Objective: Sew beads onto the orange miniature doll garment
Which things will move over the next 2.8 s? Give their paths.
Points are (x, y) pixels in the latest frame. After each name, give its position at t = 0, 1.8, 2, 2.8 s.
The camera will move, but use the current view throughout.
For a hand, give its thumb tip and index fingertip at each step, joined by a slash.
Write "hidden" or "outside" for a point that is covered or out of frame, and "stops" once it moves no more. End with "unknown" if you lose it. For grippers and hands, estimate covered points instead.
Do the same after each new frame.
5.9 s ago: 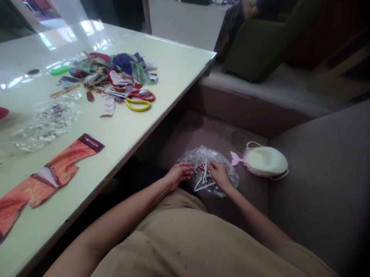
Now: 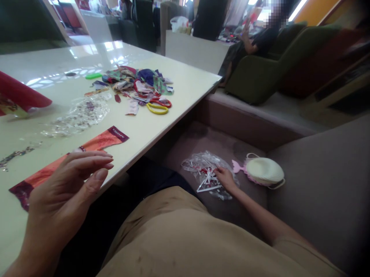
left hand: (107, 171)/(111, 164) (119, 176)/(125, 170) (124, 177)/(130, 170) (128, 178)/(135, 174)

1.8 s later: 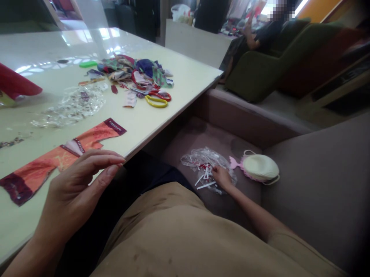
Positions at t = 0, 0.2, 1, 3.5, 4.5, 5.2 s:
left hand: (116, 169)/(122, 163) (121, 170)/(128, 164) (126, 171)/(133, 167) (148, 176)/(153, 173) (196, 173)/(199, 172) (209, 168)/(207, 169)

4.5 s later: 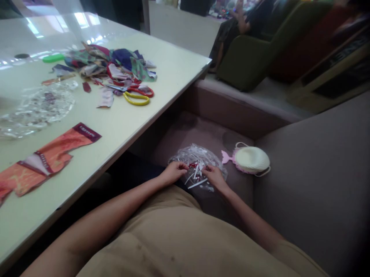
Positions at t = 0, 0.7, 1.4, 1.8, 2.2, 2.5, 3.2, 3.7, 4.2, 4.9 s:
small black tweezers: hidden (207, 163) (206, 164) (203, 165) (203, 165) (205, 165) hidden hidden (197, 167) (195, 167)
left hand: (187, 172)/(190, 171) (199, 166)/(198, 167) (201, 165)/(198, 169) (200, 167)/(197, 168) (194, 167)/(194, 163) (195, 167)/(195, 163) (189, 162)/(190, 162) (189, 168)/(189, 163) (191, 168)/(191, 162) (191, 165)/(191, 164)
right hand: (200, 167)/(200, 166) (199, 166)/(201, 168) (199, 168)/(201, 169) (197, 168)/(200, 170) (197, 166)/(199, 171) (195, 167)/(200, 171) (201, 164)/(201, 163) (199, 166)/(201, 163) (193, 167)/(193, 171) (192, 167)/(193, 172)

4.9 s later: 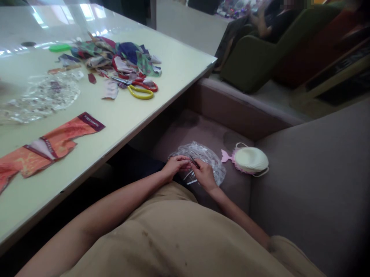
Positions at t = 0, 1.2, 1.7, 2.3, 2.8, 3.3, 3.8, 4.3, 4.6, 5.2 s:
small black tweezers: (194, 163) (188, 162) (188, 160) (193, 156) (192, 156) (190, 157) (190, 157) (189, 158) (193, 157) (176, 139)
left hand: (190, 161)/(190, 160) (184, 156)/(184, 156) unknown
right hand: (191, 163)/(192, 168) (185, 163)/(185, 166) (185, 161)/(185, 165) (183, 158)/(182, 158) (184, 159)/(183, 159) (183, 159)/(182, 159) (182, 160)/(181, 160) (182, 160)/(181, 161) (185, 160)/(185, 160) (205, 154)/(206, 158)

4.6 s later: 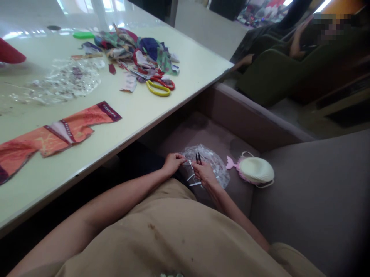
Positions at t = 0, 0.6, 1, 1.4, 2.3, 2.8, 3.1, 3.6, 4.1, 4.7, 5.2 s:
small black tweezers: (198, 159) (186, 139) (170, 114) (105, 118) hidden hidden hidden (65, 53) (87, 84) stops
left hand: (187, 157)/(185, 155) (183, 156)/(183, 159) (77, 162)/(92, 181) (8, 167)/(28, 158) unknown
right hand: (191, 161)/(190, 161) (211, 157)/(211, 162) (162, 121)/(164, 120) (100, 120)/(100, 119) unknown

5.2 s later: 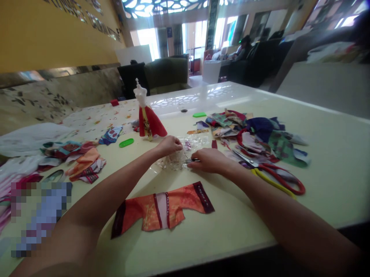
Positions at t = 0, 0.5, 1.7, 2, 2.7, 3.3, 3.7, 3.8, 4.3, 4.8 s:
small black tweezers: (194, 160) (194, 152) hidden hidden (179, 161) (169, 179) stops
left hand: (181, 148)/(182, 149) (169, 146)/(168, 148) (168, 167)/(171, 167) (167, 165)/(167, 164) (146, 172)/(146, 172) (158, 181)/(158, 184) (159, 182)/(158, 185) (159, 182)/(159, 185) (158, 183)/(158, 185) (157, 180)/(157, 184)
right hand: (189, 164)/(196, 165) (189, 157)/(191, 154) (191, 147)/(197, 152) (189, 164)/(191, 167) (176, 166)/(177, 161) (167, 184)/(169, 180) (167, 184)/(171, 182) (167, 184)/(171, 181) (166, 184)/(169, 185) (165, 183)/(169, 187)

